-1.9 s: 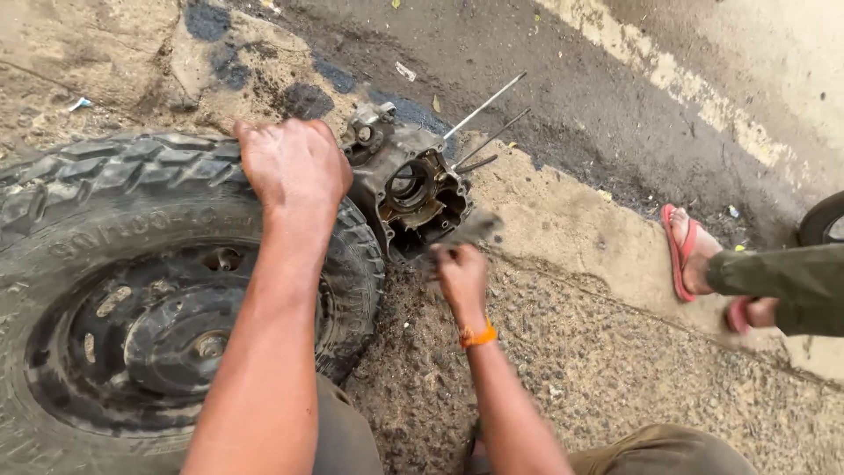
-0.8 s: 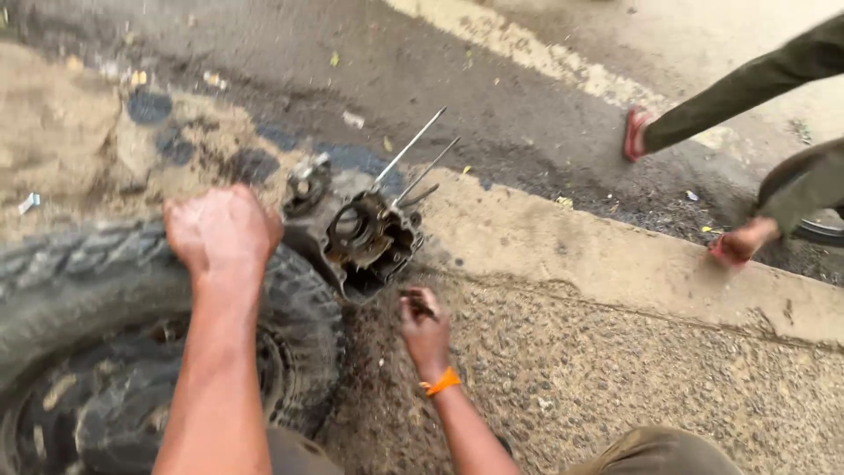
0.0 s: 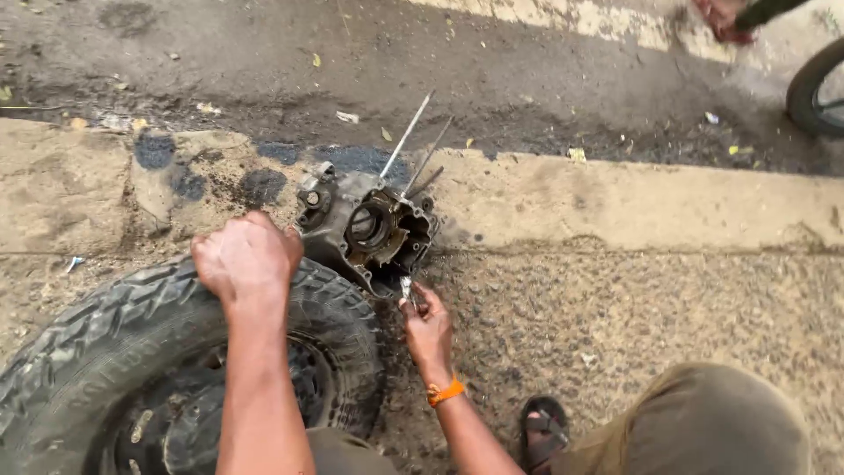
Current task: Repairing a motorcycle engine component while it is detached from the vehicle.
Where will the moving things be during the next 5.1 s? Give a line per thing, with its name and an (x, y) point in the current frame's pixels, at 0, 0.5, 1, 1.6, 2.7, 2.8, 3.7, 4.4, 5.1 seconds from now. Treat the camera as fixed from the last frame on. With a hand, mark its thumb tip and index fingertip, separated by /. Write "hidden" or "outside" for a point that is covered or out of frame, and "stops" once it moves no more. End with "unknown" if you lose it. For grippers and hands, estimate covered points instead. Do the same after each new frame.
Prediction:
flat metal scraper blade: (410, 294) (410, 299) (425, 281) (439, 247) (436, 232) (436, 234) (430, 217) (428, 215) (436, 208)
left hand: (276, 233)/(264, 253) (295, 233)/(262, 254) (297, 235)/(261, 261) (295, 237)/(260, 258) (285, 238)/(257, 253) (286, 239)/(256, 257) (275, 237)/(261, 248) (282, 237)/(263, 256) (268, 241)/(262, 259)
right hand: (405, 304)/(414, 286) (406, 291)/(409, 282) (418, 276)/(422, 272) (432, 256)/(437, 245) (447, 241)/(451, 238) (443, 241)/(448, 236) (435, 220)/(440, 232) (417, 227)/(431, 213) (434, 218)/(438, 215)

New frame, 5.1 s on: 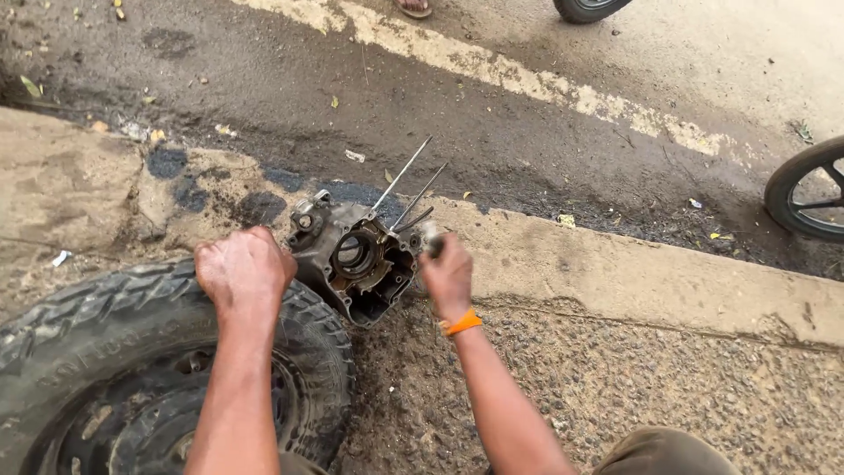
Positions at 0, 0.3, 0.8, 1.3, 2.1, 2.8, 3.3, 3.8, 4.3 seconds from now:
flat metal scraper blade: (433, 241) (485, 236) (412, 261) (434, 250) (410, 288) (421, 264) stops
right hand: (430, 251)/(434, 249) (474, 237)/(472, 238) (417, 265)/(421, 256) (426, 248)/(430, 252) (406, 288)/(412, 276) (413, 276)/(417, 268) (413, 263)/(415, 253) (418, 266)/(420, 255) (417, 272)/(419, 266)

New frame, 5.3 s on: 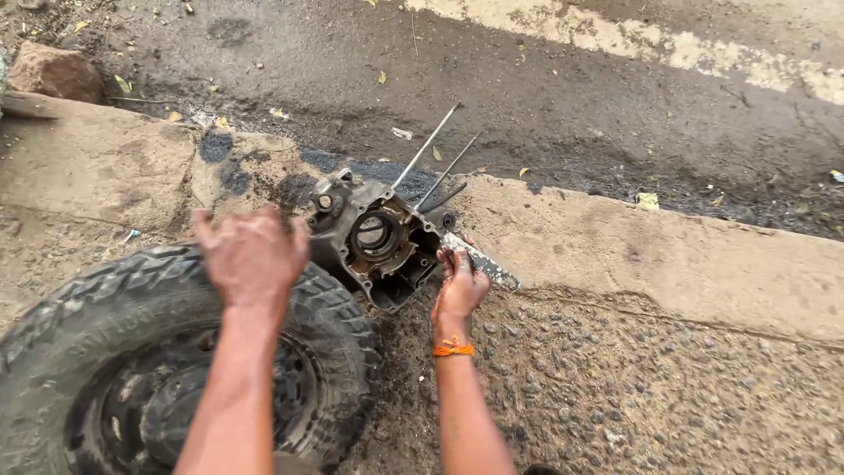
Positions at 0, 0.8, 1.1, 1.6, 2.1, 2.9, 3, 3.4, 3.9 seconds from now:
flat metal scraper blade: (479, 261) (465, 263) (470, 261) (465, 253) (449, 226) (400, 178) (411, 204) (391, 178) (385, 174)
left hand: (300, 220)/(261, 242) (274, 229)/(230, 255) (268, 228)/(233, 269) (273, 227)/(239, 258) (270, 228)/(238, 274) (253, 223)/(240, 262) (250, 223)/(239, 259) (249, 223)/(242, 258) (243, 223)/(247, 253)
right hand: (463, 250)/(463, 239) (440, 239)/(435, 240) (444, 234)/(439, 235) (442, 233)/(437, 233) (430, 223)/(424, 225) (408, 209)/(417, 210) (413, 212)/(423, 216) (398, 209)/(407, 211) (397, 205)/(408, 208)

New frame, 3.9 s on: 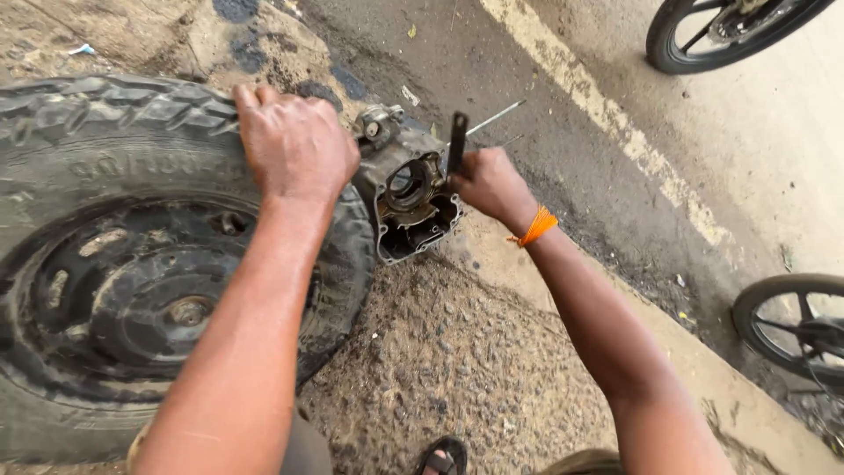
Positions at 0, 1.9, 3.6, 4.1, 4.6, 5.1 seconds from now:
flat metal scraper blade: (456, 145) hidden (596, 125) (607, 136) (626, 129) (613, 122)
left hand: (315, 118)/(304, 152) (476, 111)/(477, 106) (425, 323)/(425, 317) (421, 279)/(418, 274) (427, 308)/(425, 299) (428, 275)/(422, 263)
right hand: (454, 179)/(459, 186) (521, 135)/(516, 137) (572, 125)/(568, 124) (585, 139)/(580, 134) (609, 124)/(602, 123) (591, 117)/(588, 123)

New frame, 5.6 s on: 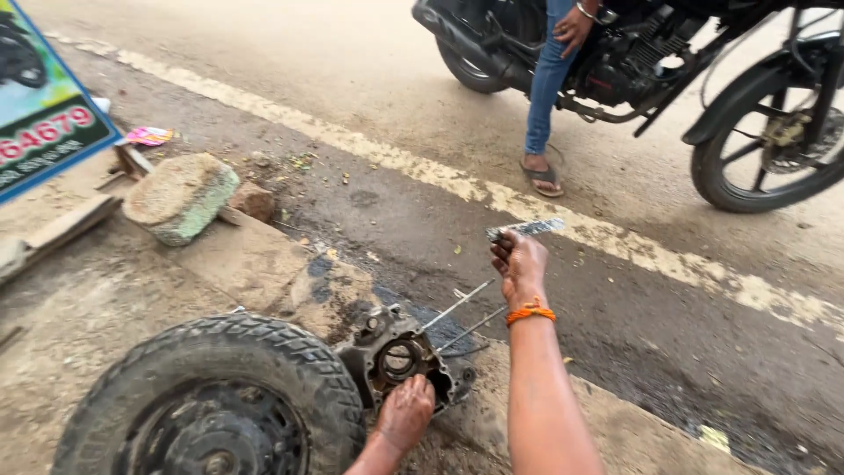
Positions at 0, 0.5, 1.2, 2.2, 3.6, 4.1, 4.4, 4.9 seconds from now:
flat metal scraper blade: (526, 230) (534, 230) (540, 236) (470, 345) (489, 379) (457, 408) (466, 390) (477, 400)
left hand: (419, 401)/(420, 393) (434, 388)/(423, 384) (414, 408)/(403, 383) (307, 321)/(279, 308) (304, 323)/(278, 320) stops
right hand: (509, 231)/(505, 234) (521, 233)/(511, 232) (530, 236)/(523, 241) (447, 352)/(448, 348) (437, 386)/(437, 385) (428, 400)/(429, 401) (440, 376)/(441, 371) (451, 372)/(453, 370)

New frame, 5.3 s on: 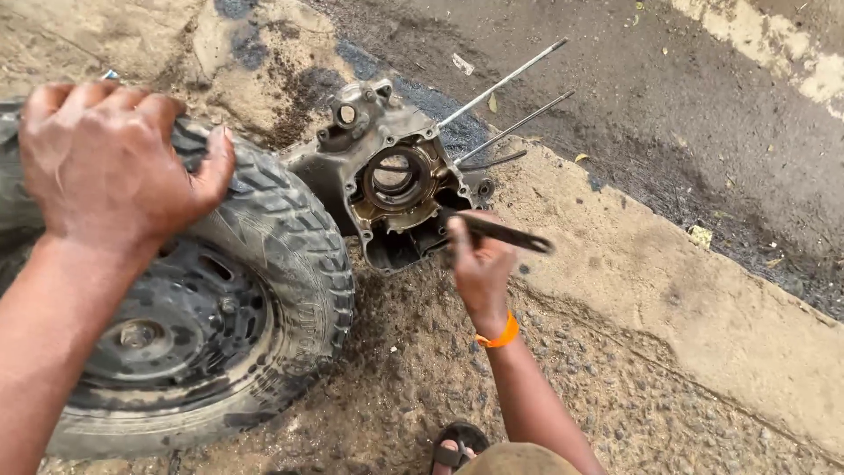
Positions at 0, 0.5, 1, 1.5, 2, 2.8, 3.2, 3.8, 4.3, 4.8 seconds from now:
flat metal scraper blade: (498, 232) (463, 246) (485, 240) (493, 248) (540, 238) (514, 240) (498, 237) (508, 225) (493, 232) (488, 237)
left hand: (217, 146)/(150, 121) (221, 142)/(153, 130) (217, 143)/(146, 130) (215, 148)/(148, 123) (203, 156)/(150, 129) (193, 160)/(155, 146) (202, 164)/(154, 146) (227, 169)/(162, 152) (223, 164)/(178, 142) (234, 161)/(179, 144)
right hand: (460, 221)/(454, 217) (444, 242)/(439, 233) (444, 230)/(439, 234) (454, 227)/(452, 225) (532, 226)/(531, 214) (463, 244)/(457, 247) (450, 250)/(448, 261) (463, 239)/(454, 246) (454, 246)/(454, 260) (461, 240)/(457, 248)

